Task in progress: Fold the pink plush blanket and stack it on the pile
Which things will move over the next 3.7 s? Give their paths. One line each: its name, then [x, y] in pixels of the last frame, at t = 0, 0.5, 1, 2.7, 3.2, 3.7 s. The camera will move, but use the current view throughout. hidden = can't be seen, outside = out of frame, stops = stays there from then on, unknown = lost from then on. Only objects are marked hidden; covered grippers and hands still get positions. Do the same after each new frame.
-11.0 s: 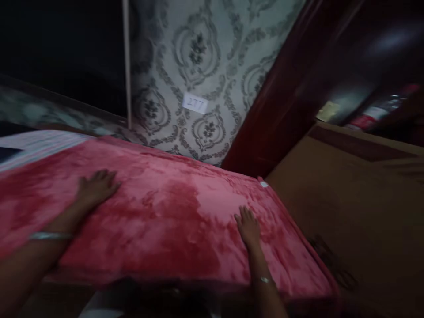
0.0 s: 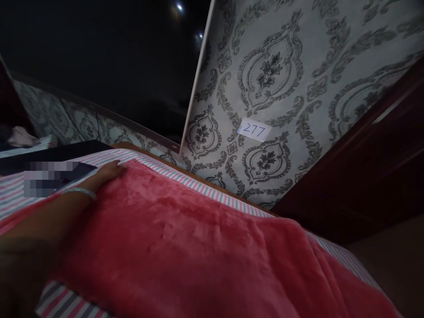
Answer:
pink plush blanket: [192, 252] [181, 246] [212, 247] [196, 235] [198, 245] [203, 264]

